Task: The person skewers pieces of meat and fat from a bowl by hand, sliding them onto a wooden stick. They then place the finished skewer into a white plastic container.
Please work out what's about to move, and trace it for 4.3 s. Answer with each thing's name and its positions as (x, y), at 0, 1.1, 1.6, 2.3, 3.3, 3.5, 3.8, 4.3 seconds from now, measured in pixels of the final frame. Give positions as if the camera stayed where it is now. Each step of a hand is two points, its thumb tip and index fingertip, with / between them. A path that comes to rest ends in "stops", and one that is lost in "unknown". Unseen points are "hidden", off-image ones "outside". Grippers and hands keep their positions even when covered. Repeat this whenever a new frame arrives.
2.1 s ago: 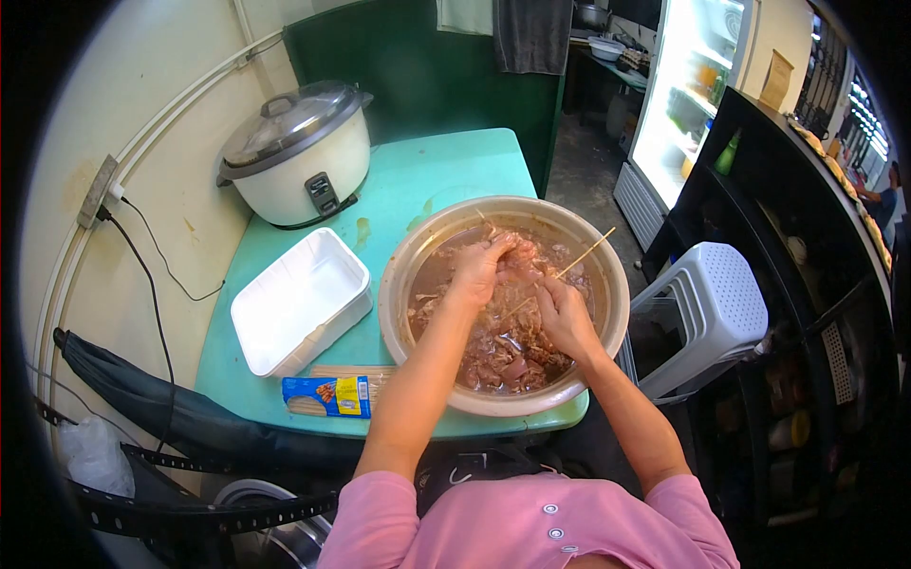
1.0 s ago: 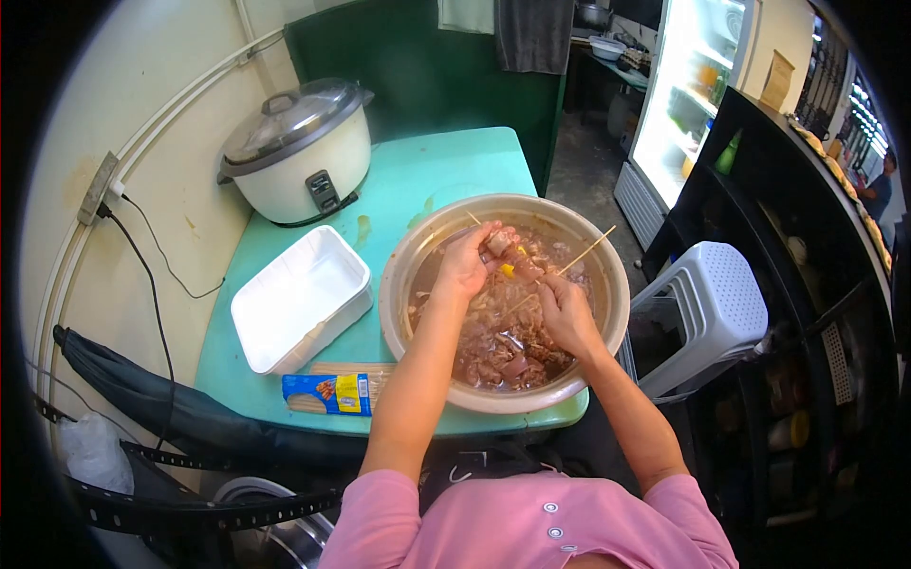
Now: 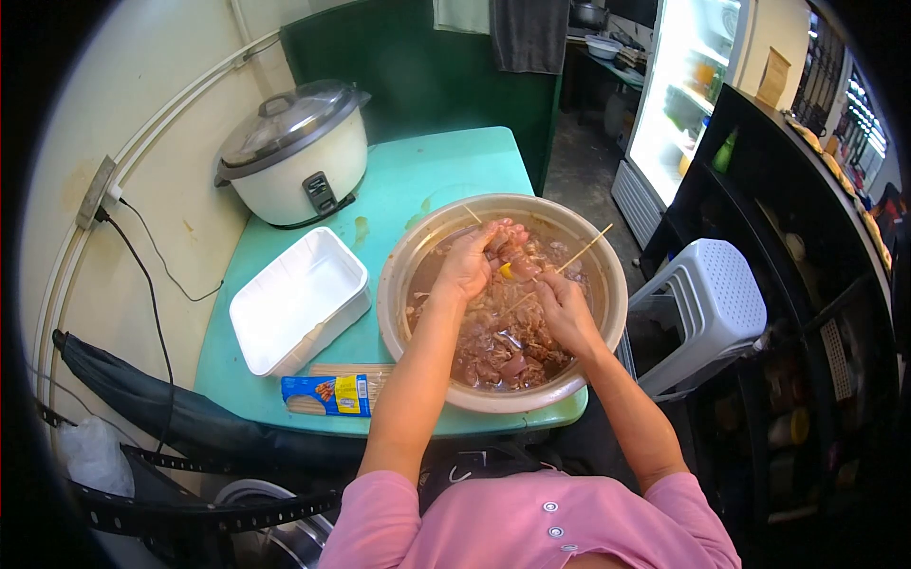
left hand: (496, 219)/(508, 217) (521, 239)/(519, 220) unknown
right hand: (540, 281)/(531, 282) (539, 292)/(534, 286) (531, 293)/(535, 288) (529, 307)/(535, 304) (528, 306)/(533, 307) (526, 306)/(531, 308) (524, 301)/(529, 304) (531, 303)/(531, 303)

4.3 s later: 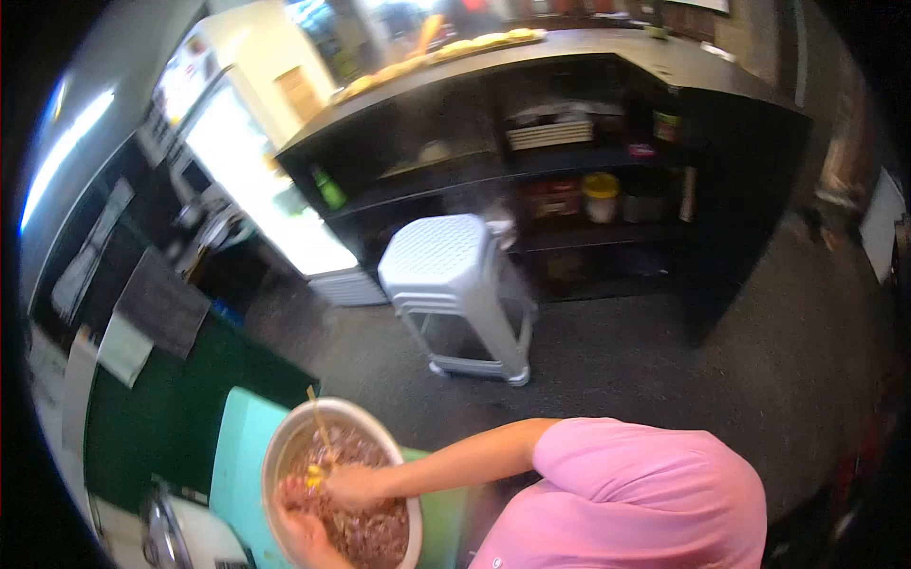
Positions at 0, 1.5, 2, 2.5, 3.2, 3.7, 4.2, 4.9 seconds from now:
wooden skewer threaded with meat: (306, 492) (290, 488) (292, 486) (288, 489) (298, 474) (298, 470) (300, 480) (295, 488)
left hand: (276, 491)/(280, 478) (287, 488)/(290, 480) (291, 488)/(289, 482) (291, 488)/(289, 486) (302, 507)/(301, 507) (301, 510)/(297, 510) (276, 492)/(283, 485) (291, 486)/(294, 482)
right hand: (341, 493)/(344, 491) (317, 485)/(316, 481) (325, 487)/(322, 484) (323, 488)/(321, 483) (319, 473)/(318, 470) (323, 468)/(321, 464) (325, 474)/(323, 469) (325, 486)/(322, 480)

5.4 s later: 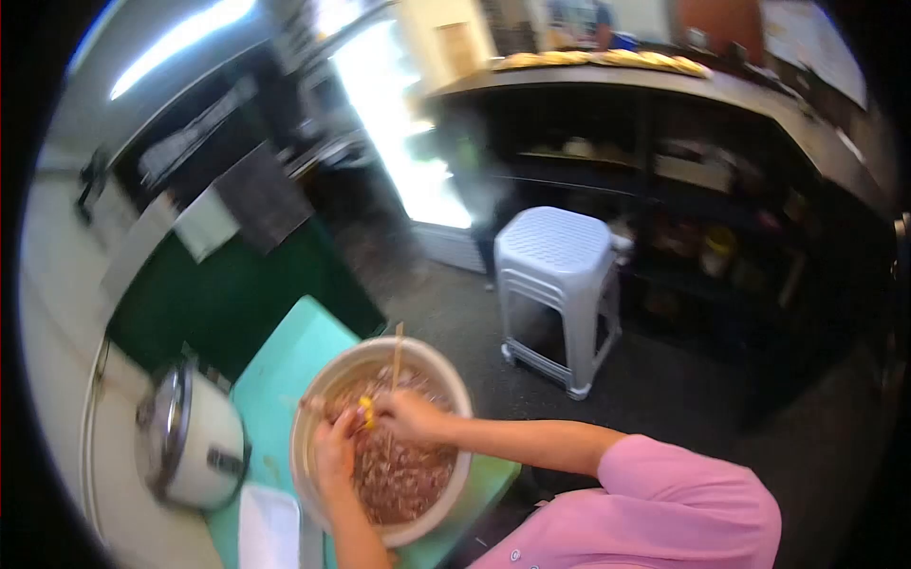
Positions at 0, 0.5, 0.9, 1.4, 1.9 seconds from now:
wooden skewer threaded with meat: (342, 411) (345, 402) (346, 401) (352, 402) (369, 424)
left hand: (350, 408)/(347, 395) (354, 401)/(349, 391) (356, 399)/(353, 391) (358, 401)/(359, 405) (346, 461)/(336, 456)
right hand: (381, 416)/(378, 411) (384, 412)/(383, 409) (385, 416)/(385, 411) (388, 414)/(385, 409) (405, 422)/(396, 420)

